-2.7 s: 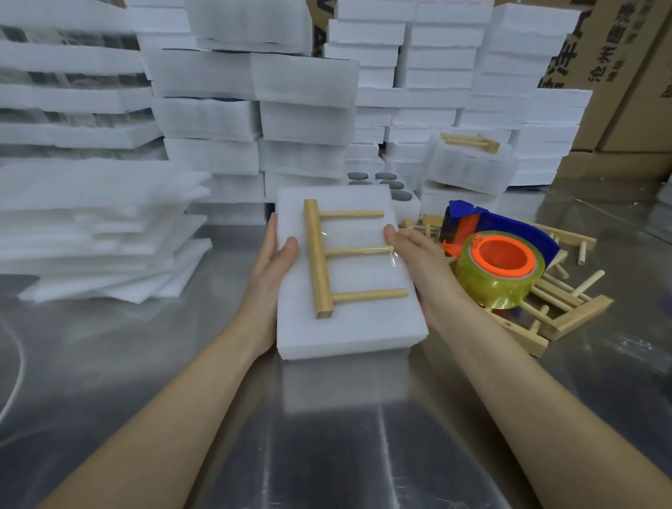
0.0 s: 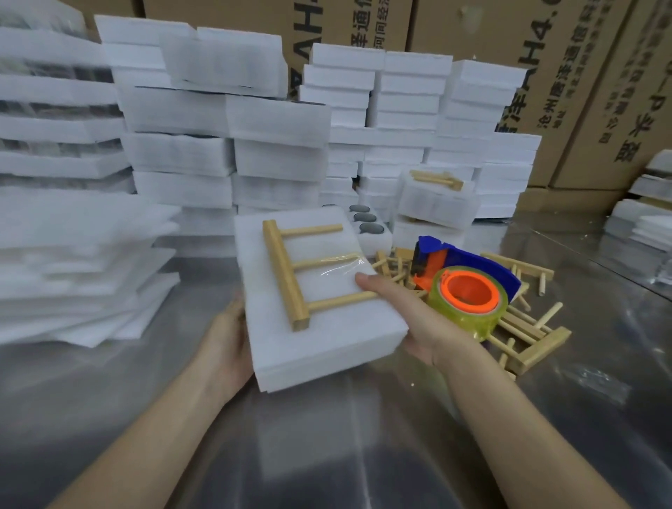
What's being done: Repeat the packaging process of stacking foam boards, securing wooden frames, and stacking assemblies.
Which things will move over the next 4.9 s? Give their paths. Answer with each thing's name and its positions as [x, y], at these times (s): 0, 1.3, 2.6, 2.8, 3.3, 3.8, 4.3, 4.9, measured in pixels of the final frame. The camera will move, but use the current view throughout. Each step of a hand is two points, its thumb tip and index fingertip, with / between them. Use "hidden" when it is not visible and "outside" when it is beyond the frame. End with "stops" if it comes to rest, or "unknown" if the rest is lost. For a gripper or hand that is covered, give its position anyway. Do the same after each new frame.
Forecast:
white foam package with taped wooden rack: [315, 296] [438, 152] [451, 165] stops
foam tray with six glass cups: [360, 225] [360, 225] [360, 225] [360, 225] [351, 221] [297, 374] [289, 324] [299, 352]
thin white foam sheet: [74, 215] [74, 215] [74, 215] [74, 215] [74, 215] [74, 215] [74, 215] [11, 204]
left hand: [250, 295]/[279, 295] [262, 279]/[303, 300] [264, 279]/[303, 308] [270, 283]/[306, 310] [277, 287]/[306, 316] [164, 291]/[182, 280] [153, 267]/[170, 258] [127, 283]/[134, 253]
right hand: [349, 281]/[336, 280] [463, 187]/[469, 138] [369, 235]/[344, 229] [362, 250]/[347, 229] [370, 220]/[349, 209] [322, 470]/[290, 418] [286, 376]/[272, 327] [287, 372]/[274, 324]

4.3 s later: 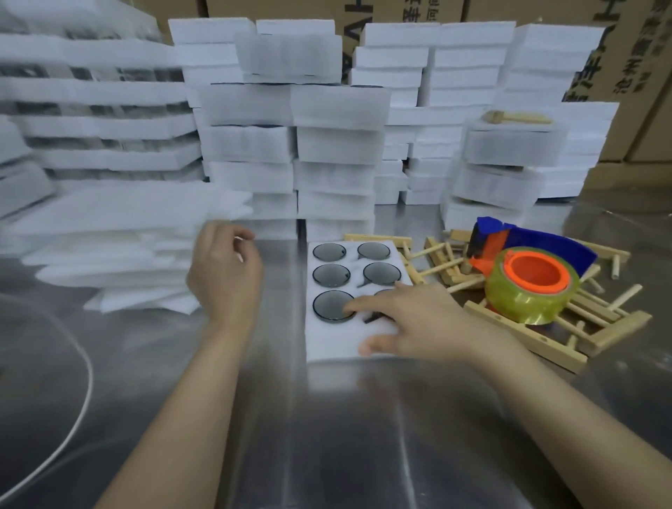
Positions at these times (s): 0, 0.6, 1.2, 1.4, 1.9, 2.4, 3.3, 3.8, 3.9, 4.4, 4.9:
foam tray with six glass cups: [357, 297] [368, 326] stops
thin white foam sheet: [142, 205] [132, 192] [156, 187] [365, 205] [373, 250] [363, 278] [367, 286] stops
left hand: [238, 245]/[251, 238] [214, 260]/[218, 234] [179, 200]/[180, 183] [315, 245]/[329, 237] [328, 266]/[330, 254] [323, 275]/[318, 275] [325, 279]/[342, 274] [331, 280]/[341, 269] [331, 280]/[341, 267] [333, 278]/[305, 253] [330, 277]/[322, 248]
right hand: [355, 344]/[340, 300] [358, 339]/[342, 298] [364, 305]/[347, 290] [439, 235]/[398, 248] [416, 264]/[406, 241] [404, 280]/[385, 274] [381, 334]/[369, 266] [384, 326]/[380, 267] [385, 326]/[382, 267] [387, 317]/[384, 273] [424, 274]/[417, 258]

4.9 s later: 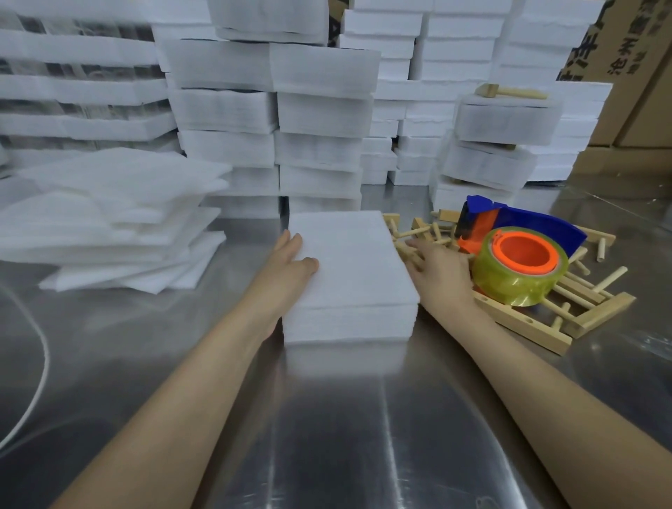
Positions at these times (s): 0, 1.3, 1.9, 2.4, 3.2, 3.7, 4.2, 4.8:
wooden rack with three pegs: [415, 248] [342, 247] stops
blue and orange tape dispenser: [520, 252] [520, 252] [520, 252] [517, 252] [436, 199] [432, 208] [497, 204] [471, 196]
left hand: [311, 256]/[304, 225] [307, 253]/[293, 226] [306, 255]/[278, 235] [282, 235]/[324, 249] [319, 186]/[374, 241] [328, 212]/[355, 222] [187, 193]/[179, 197] [226, 194]/[225, 229]
right hand: [410, 254]/[404, 238] [351, 268]/[340, 259] [439, 202]/[432, 185] [523, 253]/[544, 274] [468, 211]/[477, 174] [457, 229]/[482, 182] [515, 222]/[565, 163] [488, 190]/[514, 148]

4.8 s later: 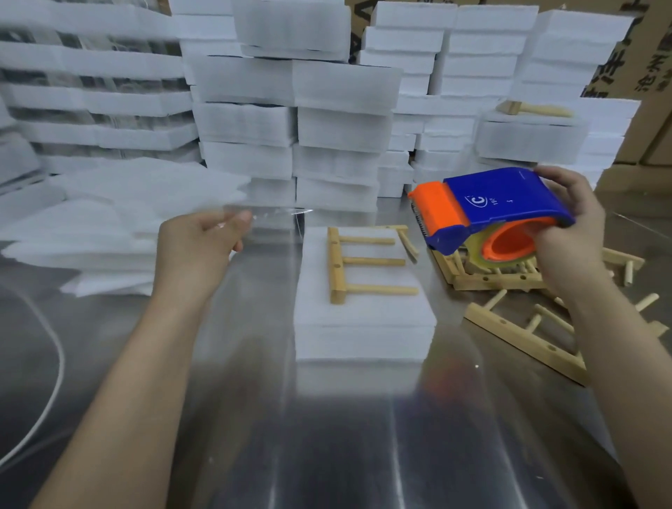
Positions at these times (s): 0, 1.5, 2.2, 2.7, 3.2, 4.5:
blue and orange tape dispenser: [494, 218] [481, 252] [477, 259] [484, 258] [508, 257] [534, 262]
left hand: [244, 207]/[242, 242] [269, 241]/[268, 257] [292, 277]/[295, 277] [311, 234]/[324, 219] [384, 240]/[371, 222] [443, 254]/[445, 264]
right hand: [510, 210]/[539, 169] [504, 254]/[517, 210] [506, 265]/[510, 222] [510, 264]/[514, 221] [525, 260]/[538, 217] [567, 258]/[556, 210]

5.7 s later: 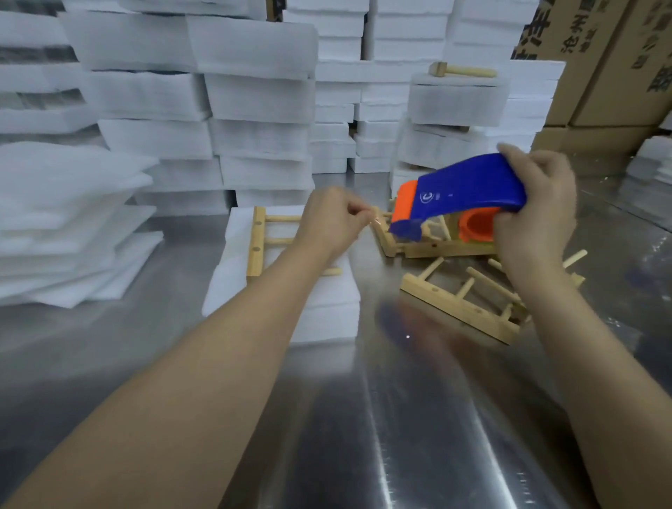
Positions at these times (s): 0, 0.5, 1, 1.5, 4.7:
foam tray with six glass cups: [289, 309] [289, 309] [289, 309] [289, 309] [305, 283]
thin white foam sheet: [284, 259] [284, 259] [284, 259] [284, 259] [300, 251]
wooden rack with three pegs: [276, 244] [276, 244] [276, 244] [276, 244] [298, 237]
blue and orange tape dispenser: [462, 199] [500, 217] [506, 217] stops
left hand: [369, 215]/[376, 219] [365, 221]/[380, 230] [364, 228]/[360, 247] [374, 225]/[382, 226] [216, 230]/[266, 255]
right hand: [505, 205]/[508, 143] [495, 210]/[509, 227] [524, 193]/[542, 160] [373, 249]/[390, 226] [354, 235]/[333, 256]

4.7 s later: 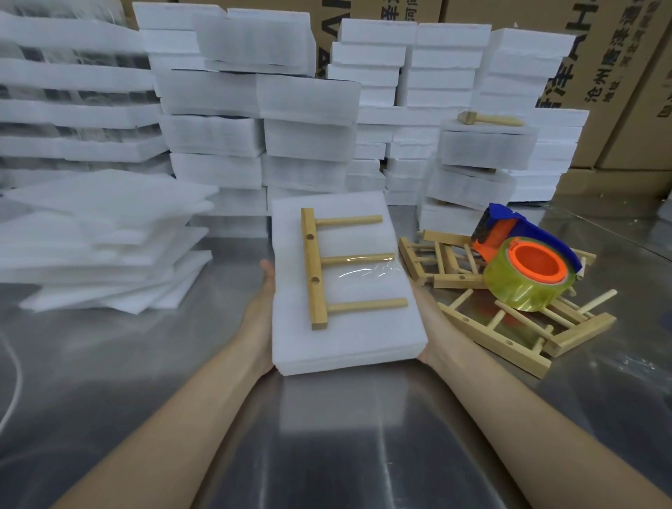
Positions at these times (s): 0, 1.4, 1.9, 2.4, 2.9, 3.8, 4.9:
foam tray with six glass cups: [346, 304] [331, 278] [433, 210] [392, 244] [373, 286] [367, 176] [496, 96]
thin white foam sheet: [342, 275] [323, 241] [436, 167] [395, 193] [370, 245] [395, 142] [500, 72]
wooden rack with three pegs: [339, 262] [319, 221] [444, 154] [401, 179] [371, 229] [419, 139] [509, 67]
left hand: [269, 253]/[309, 278] [287, 265]/[312, 261] [311, 266]/[339, 279] [274, 237]/[329, 248] [279, 235]/[315, 243] [382, 263]/[342, 218] [388, 298]/[376, 277]
right hand: [389, 264]/[370, 282] [364, 303]/[350, 242] [453, 246]/[490, 189] [444, 258]/[481, 202] [433, 283]/[427, 272] [419, 227]/[422, 198] [550, 57]/[546, 94]

